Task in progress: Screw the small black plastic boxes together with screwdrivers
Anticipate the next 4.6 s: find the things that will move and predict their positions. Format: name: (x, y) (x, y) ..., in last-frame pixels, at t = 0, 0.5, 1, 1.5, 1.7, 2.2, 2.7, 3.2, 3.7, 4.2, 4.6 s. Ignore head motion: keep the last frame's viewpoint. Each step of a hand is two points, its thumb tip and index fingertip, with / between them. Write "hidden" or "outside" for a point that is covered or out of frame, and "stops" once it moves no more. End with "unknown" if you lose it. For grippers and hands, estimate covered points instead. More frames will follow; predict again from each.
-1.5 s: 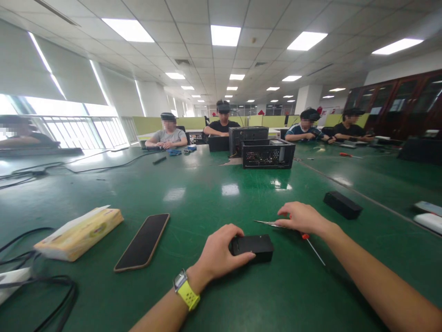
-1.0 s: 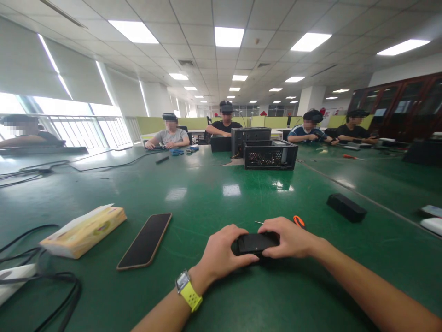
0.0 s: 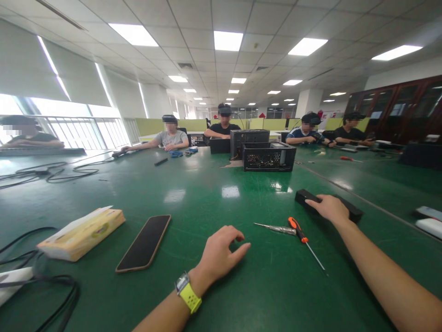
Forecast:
orange and black screwdriver: (305, 240) (305, 240) (305, 240) (305, 240) (305, 240) (305, 240) (305, 240) (305, 240) (305, 240) (317, 230) (336, 229)
right hand: (307, 199)/(315, 199) (309, 196)/(314, 200) (308, 196)/(315, 197) (307, 196)/(315, 197) (307, 196)/(315, 197) (307, 195)/(315, 196) (308, 196)/(315, 193) (310, 198)/(315, 195) (289, 207)/(297, 206) (297, 210)/(295, 215) (334, 200)/(344, 199)

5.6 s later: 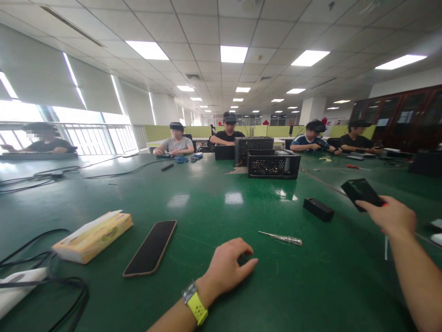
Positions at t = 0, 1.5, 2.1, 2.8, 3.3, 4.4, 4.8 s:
small black plastic box: (363, 195) (261, 257) (261, 264) (264, 270) stops
orange and black screwdriver: (386, 240) (281, 248) (310, 245) (296, 235) (298, 234) (280, 226) (277, 226)
left hand: (255, 262)/(254, 260) (256, 268)/(253, 251) (260, 275)/(257, 256) (264, 280)/(261, 260) stops
right hand: (357, 198)/(372, 198) (272, 275)/(261, 251) (287, 220)/(282, 218) (312, 209)/(310, 215) (312, 210)/(309, 217) (272, 203)/(265, 201) (272, 205)/(265, 202)

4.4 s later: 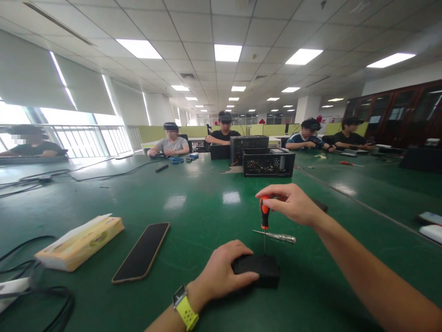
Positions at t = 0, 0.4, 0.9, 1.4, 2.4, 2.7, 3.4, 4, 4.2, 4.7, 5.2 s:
orange and black screwdriver: (265, 227) (262, 228) (265, 228) (265, 229) (254, 236) (254, 238) (258, 237) (254, 239) (255, 239) (255, 240) (287, 218)
left hand: (258, 279)/(255, 260) (259, 279)/(255, 259) (259, 288)/(249, 260) (259, 287)/(249, 260) (260, 283)/(249, 261) (260, 282)/(250, 261) (260, 282)/(249, 261) stops
right hand: (263, 202)/(257, 200) (263, 204)/(257, 202) (266, 205)/(262, 204) (269, 207)/(258, 203) (262, 216)/(252, 208) (260, 219)/(251, 212) (260, 214)/(248, 208) (258, 222)/(248, 212) (255, 224)/(246, 210) (260, 223)/(246, 208) (271, 202)/(265, 196)

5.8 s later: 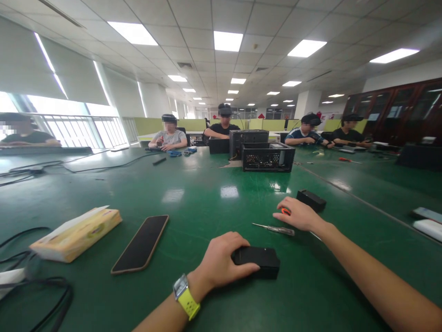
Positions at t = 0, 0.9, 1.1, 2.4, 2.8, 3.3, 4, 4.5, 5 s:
small black plastic box: (256, 262) (259, 261) (258, 260) (258, 261) (259, 258) (259, 260) (259, 258) (332, 213) (351, 222)
clear tester screwdriver: (275, 229) (291, 228) (290, 228) (288, 242) (286, 242) (282, 216) (269, 262) (349, 207) (365, 199)
left hand: (259, 269)/(250, 251) (258, 268)/(250, 251) (258, 268)/(250, 251) (259, 270)/(250, 252) (259, 268)/(251, 247) (258, 269)/(251, 251) (260, 274)/(252, 251) (249, 244)/(247, 238) (250, 244)/(247, 240)
right hand: (276, 215)/(278, 211) (287, 214)/(291, 217) (287, 215)/(291, 218) (291, 243)/(294, 244) (287, 245)/(288, 244) (282, 225)/(287, 228) (271, 278)/(266, 257) (342, 215)/(333, 209) (353, 205)/(360, 206)

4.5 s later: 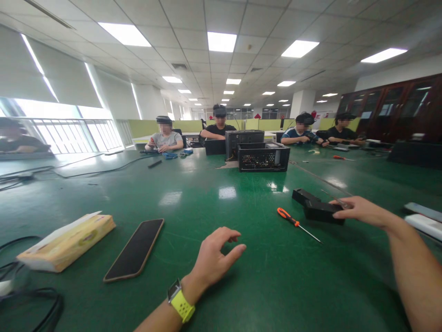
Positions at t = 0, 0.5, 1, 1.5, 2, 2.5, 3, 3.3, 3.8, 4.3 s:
small black plastic box: (305, 197) (305, 197) (292, 199) (243, 247) (244, 253) stops
small black plastic box: (325, 212) (342, 221) stops
orange and black screwdriver: (297, 224) (297, 224) (297, 224) (297, 224) (297, 224) (294, 221) (262, 214) (264, 212) (262, 215) (262, 217)
clear tester screwdriver: (342, 205) (357, 197) (318, 211) (258, 233) (260, 225) (263, 228) stops
left hand: (244, 245)/(242, 239) (245, 246)/(242, 241) (244, 246)/(241, 240) (248, 261)/(241, 241) (247, 259)/(244, 242) (248, 258)/(245, 243) (247, 256)/(244, 243) (248, 256)/(245, 241) (251, 258)/(245, 240) (251, 264)/(244, 241)
right hand: (335, 213)/(327, 207) (346, 202)/(353, 204) (294, 200)/(303, 200) (255, 262)/(254, 242) (265, 228)/(262, 228) (283, 214)/(287, 215) (275, 194)/(272, 190) (277, 194)/(275, 189) (275, 198)/(272, 192) (277, 200)/(277, 190)

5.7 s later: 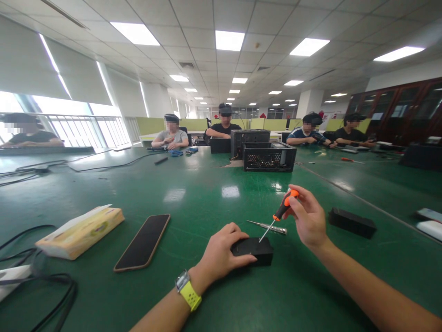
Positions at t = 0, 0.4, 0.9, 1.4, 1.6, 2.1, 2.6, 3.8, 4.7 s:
orange and black screwdriver: (277, 217) (268, 225) (269, 224) (270, 225) (269, 226) (271, 224) (270, 226) (256, 222) (259, 225)
right hand: (290, 200)/(289, 188) (281, 208)/(280, 196) (284, 208)/(284, 195) (284, 208)/(283, 196) (285, 207)/(284, 195) (286, 207)/(285, 195) (284, 208)/(283, 197) (268, 203)/(256, 195) (267, 201)/(256, 195)

